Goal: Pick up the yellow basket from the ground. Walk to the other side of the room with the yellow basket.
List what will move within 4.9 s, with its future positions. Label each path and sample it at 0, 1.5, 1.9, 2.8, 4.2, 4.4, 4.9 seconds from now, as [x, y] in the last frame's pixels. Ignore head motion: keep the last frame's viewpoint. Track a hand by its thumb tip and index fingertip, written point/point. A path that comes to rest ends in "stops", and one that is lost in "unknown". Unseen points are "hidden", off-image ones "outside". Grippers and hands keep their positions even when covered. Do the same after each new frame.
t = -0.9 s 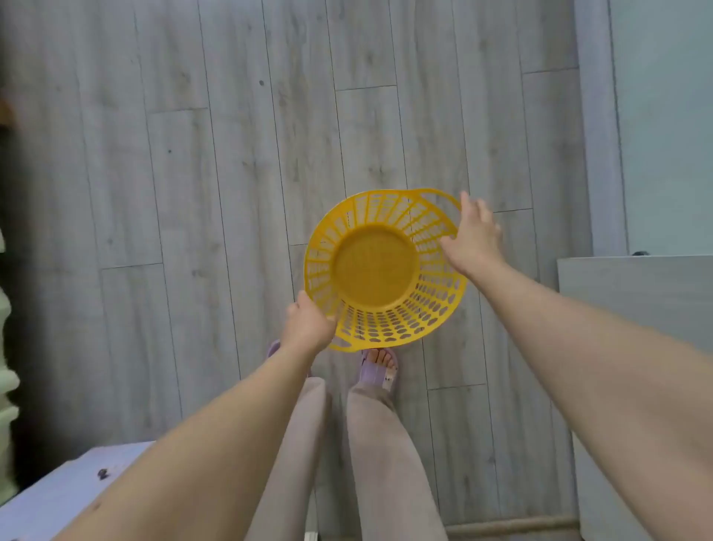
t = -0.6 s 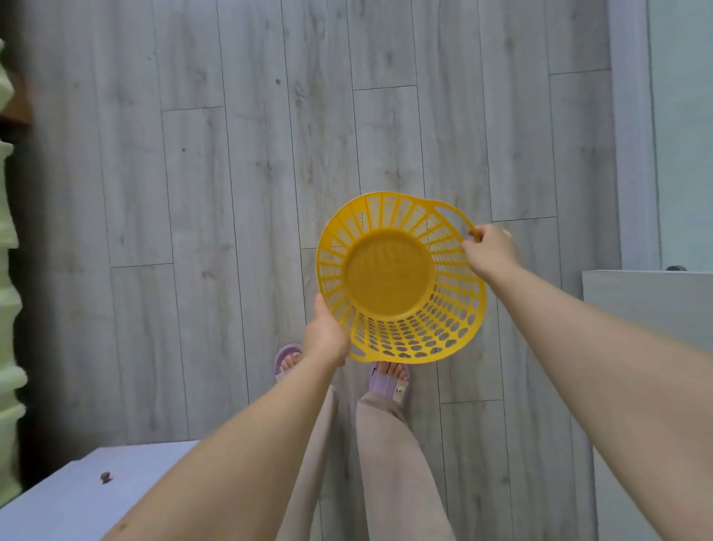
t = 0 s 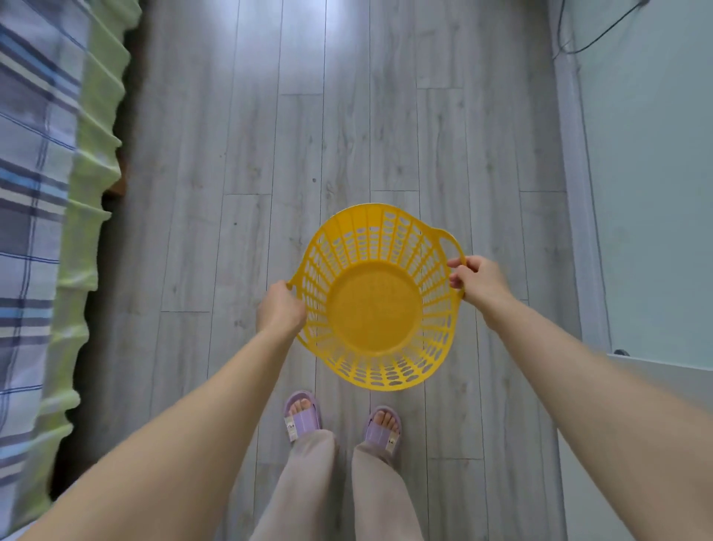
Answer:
yellow plastic basket: [377, 299] outside outside outside outside outside outside
left hand: [290, 301]/[290, 288] outside outside outside outside outside outside
right hand: [460, 271]/[445, 265] outside outside outside outside outside outside

